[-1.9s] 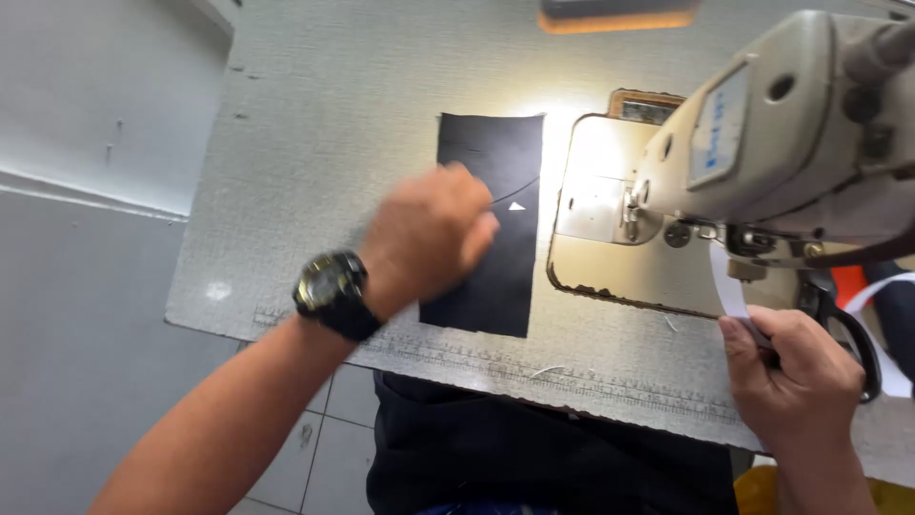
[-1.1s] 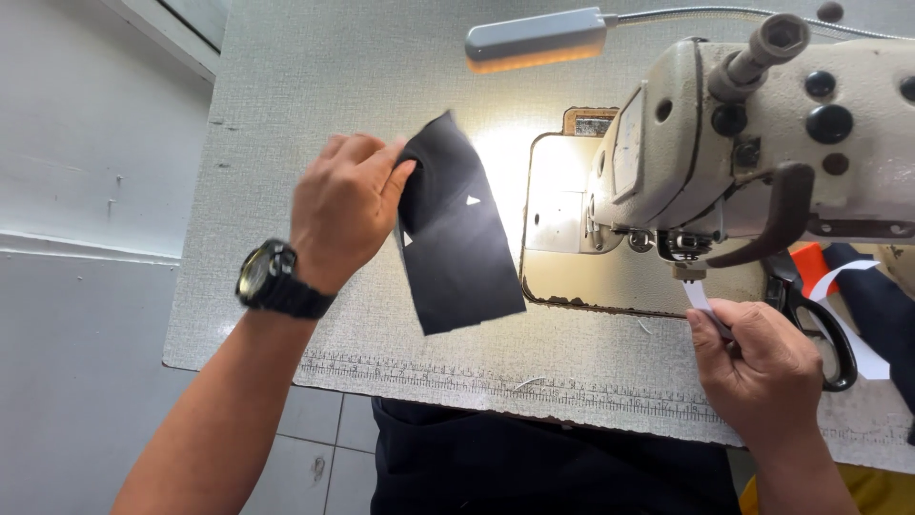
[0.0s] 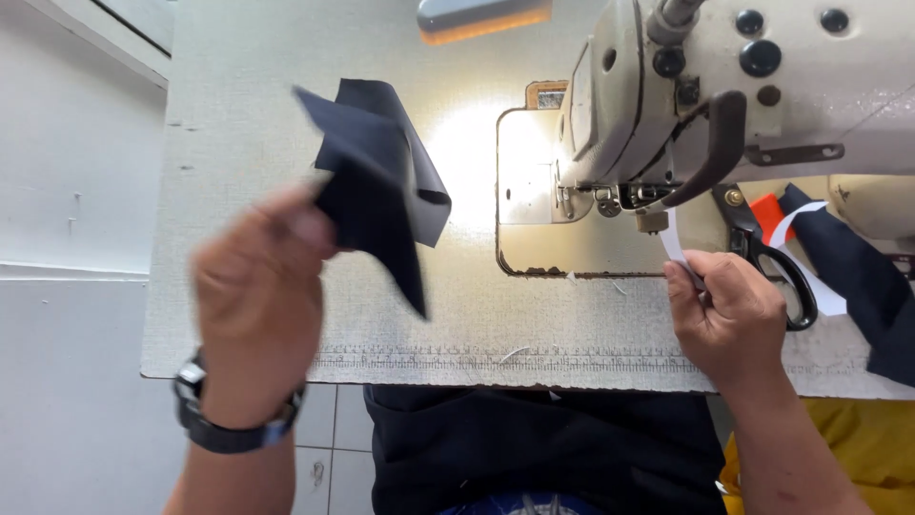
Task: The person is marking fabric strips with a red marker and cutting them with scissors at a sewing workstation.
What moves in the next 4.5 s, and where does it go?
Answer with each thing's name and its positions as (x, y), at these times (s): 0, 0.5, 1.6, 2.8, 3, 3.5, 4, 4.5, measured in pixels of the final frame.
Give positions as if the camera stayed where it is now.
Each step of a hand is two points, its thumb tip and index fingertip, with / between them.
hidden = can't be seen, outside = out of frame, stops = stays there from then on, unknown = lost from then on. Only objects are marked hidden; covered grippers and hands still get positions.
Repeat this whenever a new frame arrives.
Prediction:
dark rectangular fabric piece: (366, 193) (296, 290) (480, 303) (555, 296) (561, 312) (560, 317) (555, 319) (547, 316)
white interfacing strip: (676, 250) (435, 488) hidden (581, 292) (583, 295) (575, 292) stops
left hand: (266, 239)/(303, 194) (188, 307)/(214, 285) (501, 401)/(513, 379) (550, 321)/(551, 289) (559, 301)/(568, 267) (558, 304)/(559, 259) (552, 300)/(555, 253) (550, 292)/(557, 250)
right hand: (674, 266)/(682, 266) (495, 467)/(466, 441) outside/(501, 513) (594, 304)/(587, 297) (592, 303)/(585, 290) (582, 308)/(574, 282) (586, 316)/(576, 287) (587, 339)/(580, 302)

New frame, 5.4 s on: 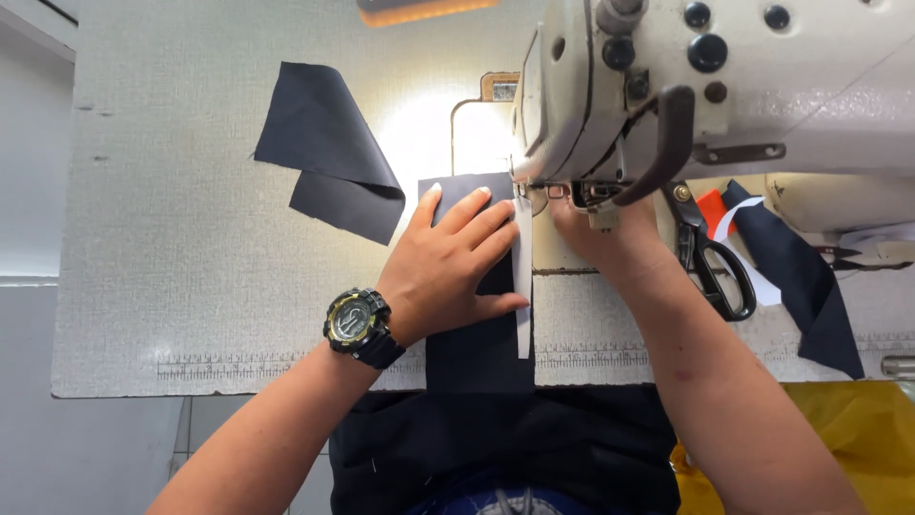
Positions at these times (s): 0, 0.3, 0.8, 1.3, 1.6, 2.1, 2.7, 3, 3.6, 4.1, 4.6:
dark rectangular fabric piece: (479, 286) (470, 269) (474, 273) (478, 271) (476, 265) stops
white interfacing strip: (523, 279) (515, 258) (523, 267) (526, 265) stops
left hand: (521, 302)/(511, 230) (518, 290)/(507, 214) (379, 69)/(299, 2) (364, 5)/outside (517, 286)/(524, 239) (518, 297)/(527, 250) (521, 303)/(525, 248) (520, 303)/(524, 248) (519, 303)/(524, 249) (513, 311)/(518, 277) (508, 332)/(514, 306)
right hand: (554, 162)/(556, 138) (551, 191)/(542, 175) (525, 236)/(534, 212) (528, 237)/(538, 212) (526, 228)/(523, 201) (525, 235)/(528, 207) (520, 198)/(525, 190) (540, 207)/(543, 207) (569, 202)/(571, 224) (546, 322)/(552, 320) (518, 386)/(523, 366)

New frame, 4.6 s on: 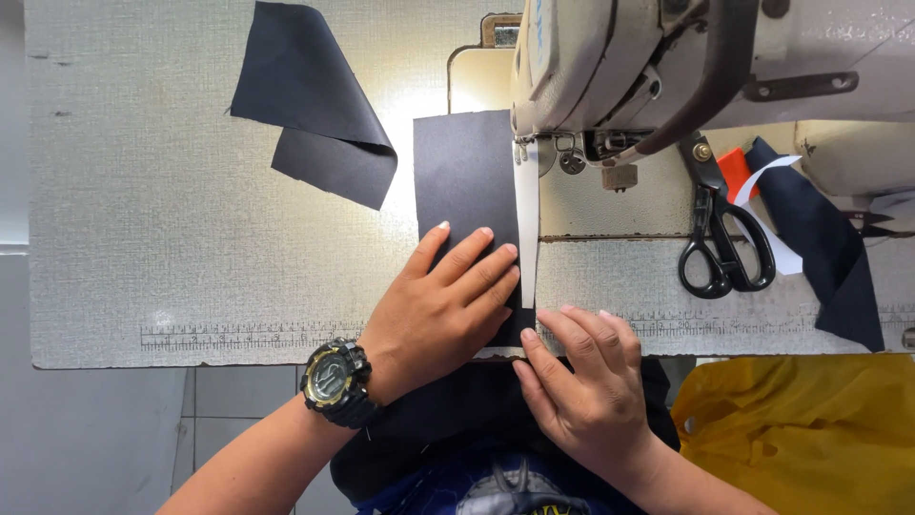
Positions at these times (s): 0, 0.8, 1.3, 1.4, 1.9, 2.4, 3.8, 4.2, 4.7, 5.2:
dark rectangular fabric piece: (472, 226) (470, 226) (467, 171) (468, 168) (469, 178) (468, 110) (458, 33) stops
dark rectangular fabric piece: (313, 104) (313, 104) (313, 104) (313, 104) (313, 104) (313, 104) (365, 270) (358, 293) (388, 319) (478, 284)
white interfacing strip: (528, 223) (526, 222) (525, 167) (526, 165) (526, 172) (523, 93) (517, 12) stops
left hand: (509, 303)/(516, 275) (515, 302)/(522, 275) (504, 243)/(510, 226) (504, 241)/(514, 222) (502, 270)/(511, 247) (494, 195)/(499, 182) (385, 298)/(338, 227) (350, 327)/(345, 269) (319, 342)/(330, 329) (513, 262)/(510, 221)
right hand: (519, 360)/(524, 339) (506, 359)/(522, 336) (489, 314)/(519, 284) (495, 312)/(519, 281) (524, 287)/(527, 251) (520, 227)/(525, 184) (501, 263)/(503, 235) (498, 313)/(503, 310) (494, 312)/(485, 312) (543, 324)/(565, 286)

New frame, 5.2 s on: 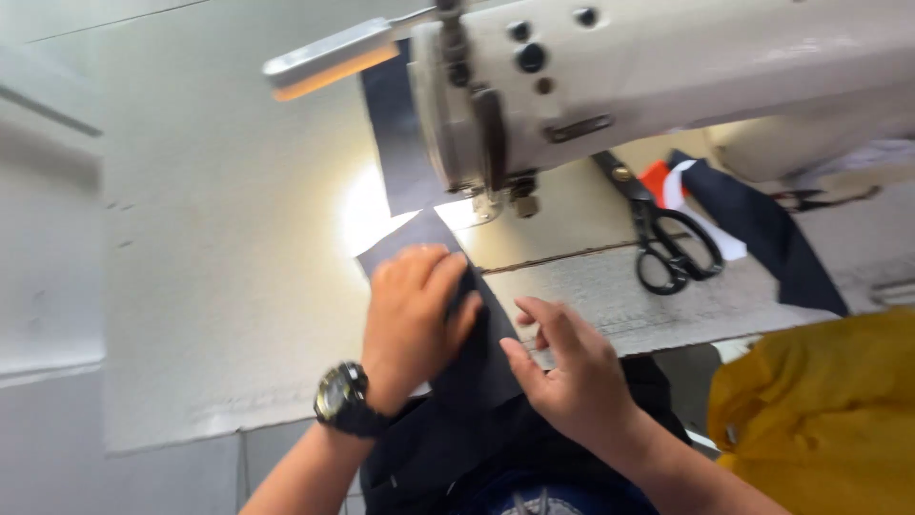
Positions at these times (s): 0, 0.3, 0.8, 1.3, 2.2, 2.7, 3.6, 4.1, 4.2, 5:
dark rectangular fabric piece: (457, 322) (471, 317) (457, 310) (436, 310) (435, 305) (445, 302) (450, 296) (448, 289) (447, 281) (445, 276)
white interfacing strip: (686, 212) (687, 179) (655, 312) (513, 318) (493, 294) (502, 294) (499, 286) (498, 277) (497, 271) (495, 264)
left hand: (476, 297)/(464, 263) (497, 309)/(493, 270) (498, 315)/(482, 262) (475, 312)/(464, 273) (462, 305)/(453, 262) (480, 305)/(485, 257) (479, 296)/(491, 242) (479, 287)/(488, 232) (478, 282)/(487, 226) (479, 303)/(483, 262)
right hand: (512, 346)/(520, 309) (669, 187)/(702, 184) (656, 300)/(655, 271) (503, 306)/(501, 310) (477, 262)/(480, 252) (495, 266)/(494, 254) (496, 261)/(494, 239) (491, 256)/(490, 229) (488, 250)/(486, 223) (496, 347)/(502, 305)

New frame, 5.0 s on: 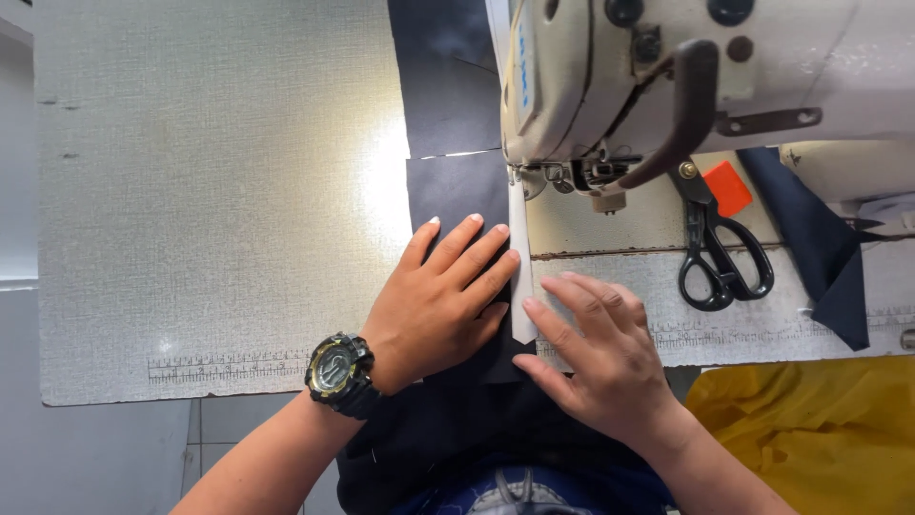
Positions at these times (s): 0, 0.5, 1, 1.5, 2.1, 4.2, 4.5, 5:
dark rectangular fabric piece: (449, 63) (449, 63) (449, 63) (449, 63) (449, 63) outside (128, 93) (117, 169)
dark rectangular fabric piece: (469, 269) (466, 268) (458, 227) (459, 224) (458, 199) (133, 131) (247, 294) (245, 343)
white interfacing strip: (500, 43) (500, 43) (500, 43) (500, 43) (500, 43) (167, 12) (182, 94) (166, 179)
white interfacing strip: (520, 257) (515, 256) (510, 218) (513, 216) (512, 195) (155, 89) (271, 255) (247, 289)
black tailor scissors: (706, 232) (706, 232) (706, 232) (706, 232) (706, 232) (706, 232) (692, 237) (702, 267)
left hand: (500, 302)/(515, 258) (500, 302)/(515, 273) (496, 266)/(503, 243) (497, 307)/(507, 283) (491, 289)/(507, 266) (291, 147)/(219, 100) (369, 322)/(316, 266) (367, 356)/(334, 295)
right hand: (514, 355)/(530, 311) (512, 354)/(521, 322) (509, 323)/(517, 295) (511, 339)/(515, 314) (500, 326)/(515, 292) outside (726, 308)/(729, 263) (696, 341)/(709, 276)

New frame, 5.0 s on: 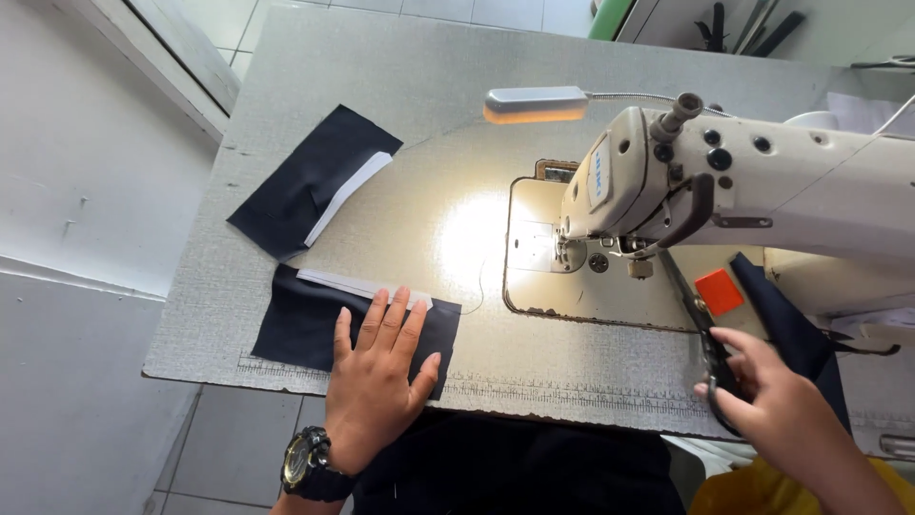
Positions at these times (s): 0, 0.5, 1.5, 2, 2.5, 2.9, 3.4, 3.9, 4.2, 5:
dark rectangular fabric piece: (315, 182) (315, 182) (325, 183) (354, 199) (365, 220) stops
dark rectangular fabric piece: (350, 329) (349, 335) (361, 358) (330, 350) (314, 355) (279, 345) (343, 348) (471, 455) (490, 479) (543, 431)
white interfacing strip: (345, 193) (345, 193) (360, 190) (393, 196) (403, 217) stops
white interfacing strip: (363, 288) (357, 295) (388, 333) (372, 369) (359, 355) (328, 358) (392, 364) (478, 489) (458, 481) (494, 470)
black tailor scissors: (708, 336) (524, 446) (435, 211) (504, 368) (467, 348) (470, 358) (698, 343) (743, 327) stops
left hand: (439, 359)/(425, 305) (432, 354)/(419, 308) (384, 308)/(340, 261) (381, 369)/(378, 328) (358, 387)/(369, 359) (329, 385)/(339, 355) (370, 395)/(387, 375) (472, 483)/(468, 484) (471, 463)/(470, 465) (493, 417)/(481, 416)
right hand: (704, 389)/(713, 341) outside/(533, 453) (434, 230)/(450, 211) (561, 444)/(531, 368) (531, 394)/(491, 347) (541, 418)/(502, 363) (701, 420)/(709, 362) (495, 342)/(494, 290) (432, 304)/(418, 261) (578, 424)/(596, 401)

